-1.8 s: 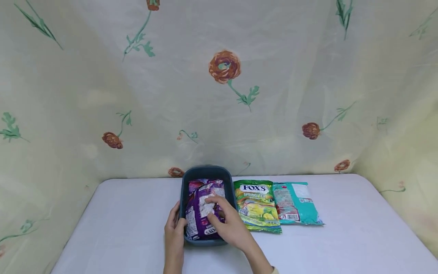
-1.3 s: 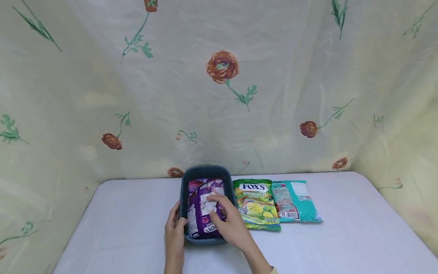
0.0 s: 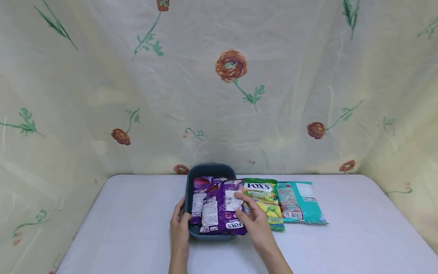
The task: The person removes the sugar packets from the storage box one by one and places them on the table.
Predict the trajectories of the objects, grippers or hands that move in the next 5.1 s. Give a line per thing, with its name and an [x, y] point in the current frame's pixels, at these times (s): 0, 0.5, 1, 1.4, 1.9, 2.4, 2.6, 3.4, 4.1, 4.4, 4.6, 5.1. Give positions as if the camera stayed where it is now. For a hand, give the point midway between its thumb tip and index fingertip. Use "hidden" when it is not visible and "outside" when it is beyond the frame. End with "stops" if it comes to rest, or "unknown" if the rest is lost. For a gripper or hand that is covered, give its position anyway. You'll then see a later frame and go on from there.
purple Fox's candy packet: [224, 208] [231, 212] [234, 216] [238, 219] [243, 223] [246, 225] [248, 226] [254, 230] [260, 233] [261, 234] [262, 235] [266, 237]
right hand: [243, 196] [251, 202] [254, 205] [259, 207] [263, 210] [266, 212] [268, 213] [273, 217] [278, 220] [278, 222] [279, 222] [283, 224]

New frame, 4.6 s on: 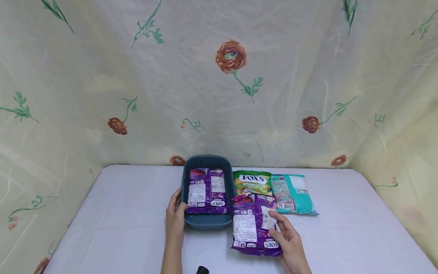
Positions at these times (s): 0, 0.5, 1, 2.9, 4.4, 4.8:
purple Fox's candy packet: [257, 225] [260, 227] [261, 228] [256, 238] stops
right hand: [273, 213] [277, 215] [278, 216] [274, 227] [248, 205] [244, 200]

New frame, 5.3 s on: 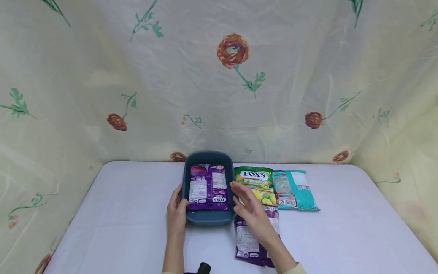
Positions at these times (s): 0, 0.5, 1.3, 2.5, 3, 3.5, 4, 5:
right hand: [241, 189] [232, 183] [232, 177] [228, 174] [223, 176] [224, 174] [227, 173] [233, 177]

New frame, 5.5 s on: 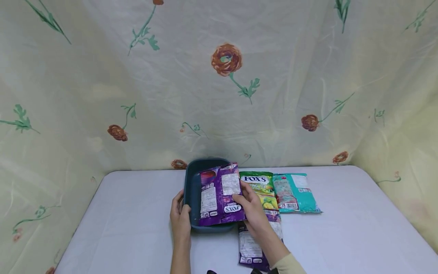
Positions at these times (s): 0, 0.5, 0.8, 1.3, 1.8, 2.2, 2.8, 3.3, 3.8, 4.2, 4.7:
purple Fox's candy packet: [221, 195] [224, 197] [226, 198] [230, 199] [236, 202] [241, 203] [248, 205] [253, 207] [262, 210] [268, 216] [273, 220]
right hand: [242, 183] [245, 185] [246, 186] [252, 188] [258, 190] [262, 191] [268, 194] [275, 196] [284, 199] [288, 204] [292, 207]

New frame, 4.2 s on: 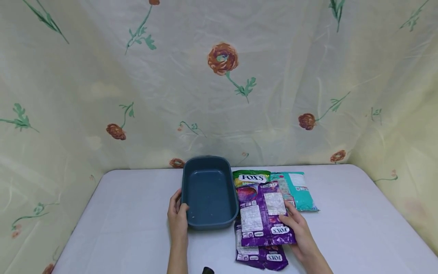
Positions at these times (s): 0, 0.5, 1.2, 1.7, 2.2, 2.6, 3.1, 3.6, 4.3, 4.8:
purple Fox's candy packet: [265, 215] [270, 218] [282, 223] [289, 226] [296, 231] [302, 234] [306, 235] stops
right hand: [285, 202] [289, 205] [301, 210] [307, 213] [312, 216] [319, 221] [323, 223] [321, 219] [322, 220] [323, 222]

